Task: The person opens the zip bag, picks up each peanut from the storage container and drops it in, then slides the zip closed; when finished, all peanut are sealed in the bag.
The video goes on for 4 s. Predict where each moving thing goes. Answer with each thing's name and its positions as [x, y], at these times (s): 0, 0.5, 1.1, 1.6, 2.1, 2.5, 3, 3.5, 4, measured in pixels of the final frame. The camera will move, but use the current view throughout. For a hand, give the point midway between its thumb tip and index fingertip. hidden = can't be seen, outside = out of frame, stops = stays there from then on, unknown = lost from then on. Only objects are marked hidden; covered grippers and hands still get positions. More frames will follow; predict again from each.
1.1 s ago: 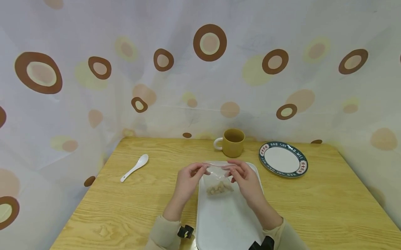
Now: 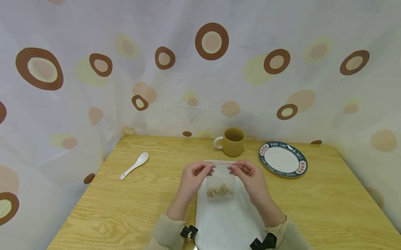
clear zip bag with peanuts: [219, 180] [221, 188] [220, 190] [222, 190] [220, 187] [219, 187] [220, 183] [215, 186] [197, 182]
left hand: [217, 165] [222, 171] [225, 174] [226, 176] [222, 174] [221, 171] [221, 166] [212, 162] [195, 160]
right hand: [235, 165] [231, 171] [229, 173] [228, 175] [232, 175] [236, 172] [233, 167] [226, 173] [210, 174]

